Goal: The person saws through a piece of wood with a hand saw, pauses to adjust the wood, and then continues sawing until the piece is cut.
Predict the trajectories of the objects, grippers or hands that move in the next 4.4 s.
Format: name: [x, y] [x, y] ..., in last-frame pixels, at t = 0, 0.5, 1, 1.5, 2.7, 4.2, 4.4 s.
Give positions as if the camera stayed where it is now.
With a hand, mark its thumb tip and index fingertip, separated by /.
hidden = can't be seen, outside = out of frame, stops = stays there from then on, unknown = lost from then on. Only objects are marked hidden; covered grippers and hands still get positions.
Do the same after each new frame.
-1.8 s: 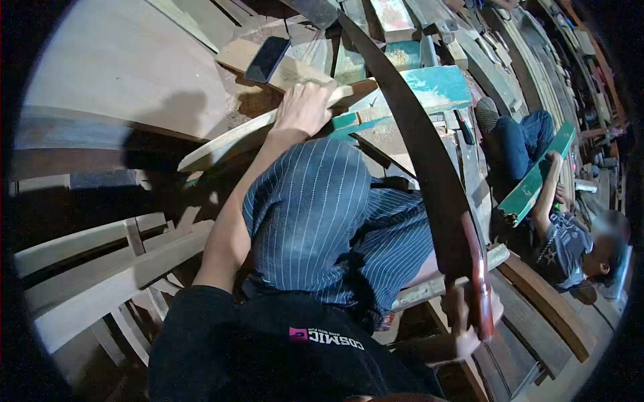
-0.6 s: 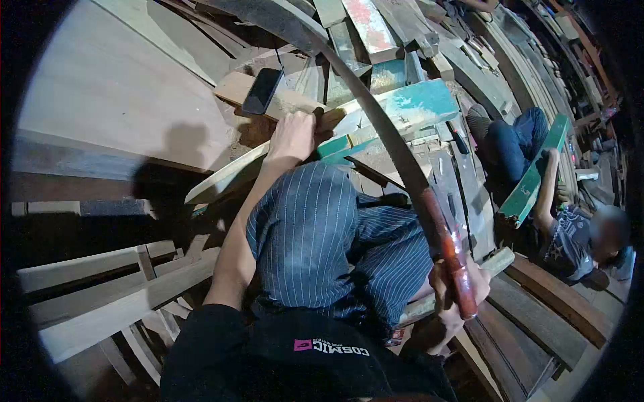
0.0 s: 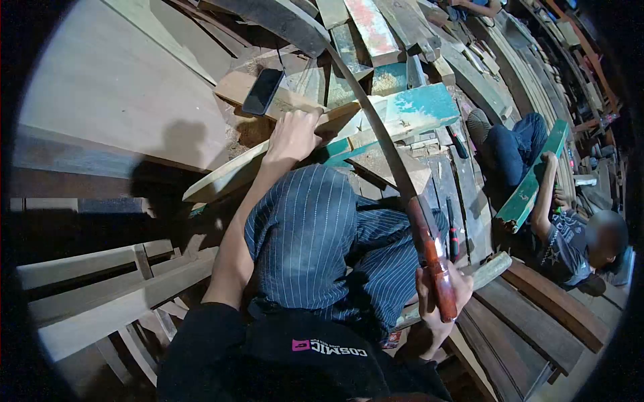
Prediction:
hand saw with red-brown handle: [396, 168] [399, 152] [411, 169] [429, 167] [408, 115] [399, 109] [394, 110]
curved wooden piece with green paint: [262, 158] [257, 163] [260, 163] [271, 159] [274, 156] [277, 155] [275, 159]
left hand: [314, 134]/[314, 119] [316, 138]/[316, 117] [312, 149]/[321, 124] [328, 140]/[334, 122] [329, 141]/[334, 129] [331, 143]/[343, 128] [329, 147]/[333, 127]
right hand: [412, 274]/[427, 274] [426, 272]/[432, 268] [439, 309]/[454, 302] [462, 289]/[468, 281] [443, 198]/[445, 191] [416, 204]/[423, 195] [402, 211]/[411, 203]

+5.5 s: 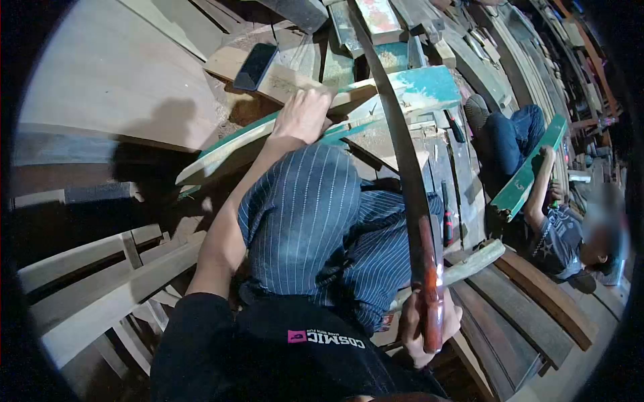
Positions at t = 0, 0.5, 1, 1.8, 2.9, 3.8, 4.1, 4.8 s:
hand saw with red-brown handle: [409, 169] [384, 70] [426, 163] [442, 188] [392, 89] [391, 69] [428, 173] [420, 147]
left hand: [321, 118]/[322, 100] [322, 124]/[328, 105] [325, 122]/[322, 101] [323, 116]/[323, 99] [323, 133]/[326, 111] [319, 122]/[325, 104] [318, 116]/[317, 97] [318, 122]/[321, 101]
right hand: [404, 294]/[419, 293] [375, 169]/[392, 144] [432, 303]/[432, 294] [445, 304]/[453, 293] [389, 204]/[405, 179] [399, 160]/[409, 143] [446, 293]/[453, 283] [451, 264]/[459, 247]

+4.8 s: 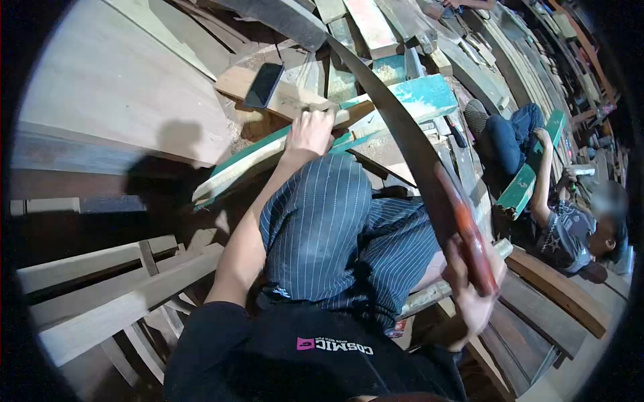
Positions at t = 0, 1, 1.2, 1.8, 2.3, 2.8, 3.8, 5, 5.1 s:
hand saw with red-brown handle: [415, 146] [438, 166] [372, 75] [383, 97] [451, 168] [414, 135] [444, 163] [437, 175] [436, 172]
curved wooden piece with green paint: [276, 147] [274, 147] [271, 149] [277, 146] [268, 149] [264, 148] stops
left hand: [325, 133]/[327, 115] [326, 127]/[324, 111] [325, 129]/[326, 110] [323, 129]/[328, 112] [324, 120]/[318, 105] [321, 114]/[314, 98] [324, 114]/[314, 100] [317, 113]/[311, 102] [317, 113]/[311, 102]
right hand: [452, 249]/[459, 234] [485, 274]/[496, 254] [398, 145]/[404, 140] [419, 173]/[424, 161] [501, 283]/[515, 260] [460, 224]/[472, 209] [476, 273]/[487, 266] [470, 288]/[485, 282] [473, 282]/[485, 279]

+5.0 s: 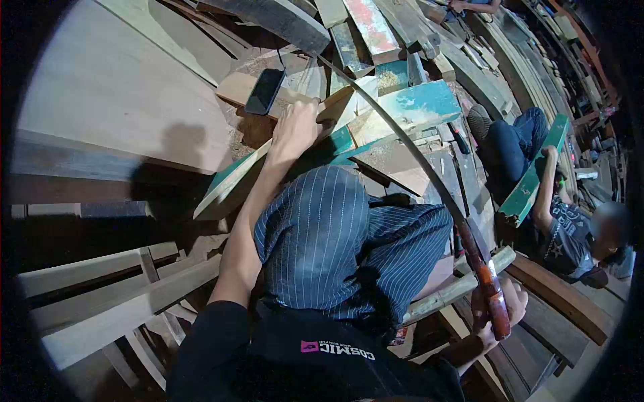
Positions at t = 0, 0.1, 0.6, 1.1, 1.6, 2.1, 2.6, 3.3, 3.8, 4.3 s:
hand saw with red-brown handle: [439, 187] [438, 184] [436, 181] [440, 183] [436, 188] [441, 194] [460, 178] [427, 170] [425, 173] [422, 171]
right hand: [470, 303]/[485, 295] [473, 298]/[486, 293] [470, 296]/[483, 287] [473, 300]/[483, 290] [465, 304]/[474, 297] [471, 312]/[484, 305] [502, 284]/[513, 283] [458, 275]/[472, 268] [453, 272]/[468, 266] [448, 277]/[460, 268]

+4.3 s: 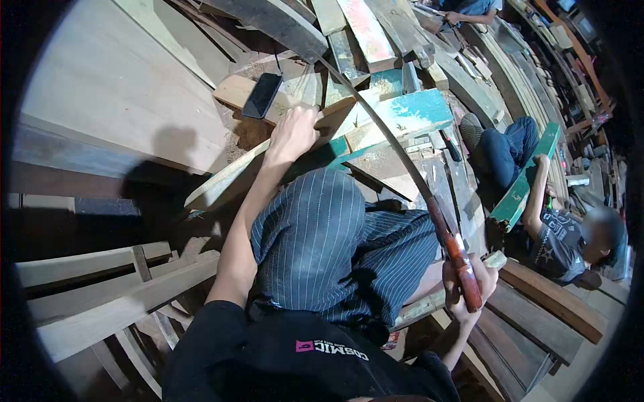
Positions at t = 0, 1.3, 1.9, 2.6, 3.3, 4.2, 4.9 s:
hand saw with red-brown handle: [415, 174] [393, 146] [388, 149] [392, 159] [390, 169] [390, 148] [357, 72]
left hand: [314, 129]/[309, 120] [315, 140]/[313, 137] [316, 137]/[315, 119] stops
right hand: [441, 276]/[452, 267] [428, 224]/[433, 215] [413, 246]/[427, 249] [409, 254]/[417, 251] [402, 272]/[411, 266] [407, 261]/[415, 255] [381, 150]/[387, 145]

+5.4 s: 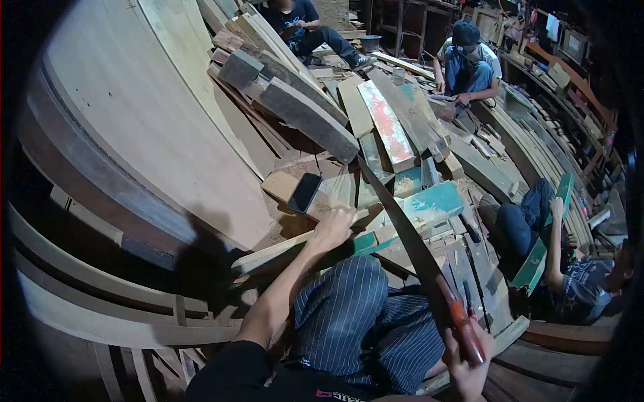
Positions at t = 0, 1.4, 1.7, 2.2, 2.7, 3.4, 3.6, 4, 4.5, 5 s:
hand saw with red-brown handle: [419, 253] [414, 245] [395, 221] [421, 251] [384, 201] [379, 199] [392, 206] [393, 218] [395, 236] [397, 219]
right hand: [448, 334]/[455, 324] [447, 316]/[448, 309] [422, 289]/[426, 283] [449, 322]/[454, 317] [398, 254]/[402, 249] [396, 254]/[400, 251] [411, 267]/[413, 266] [409, 287]/[413, 282] [400, 309]/[411, 312] [418, 283]/[423, 279]

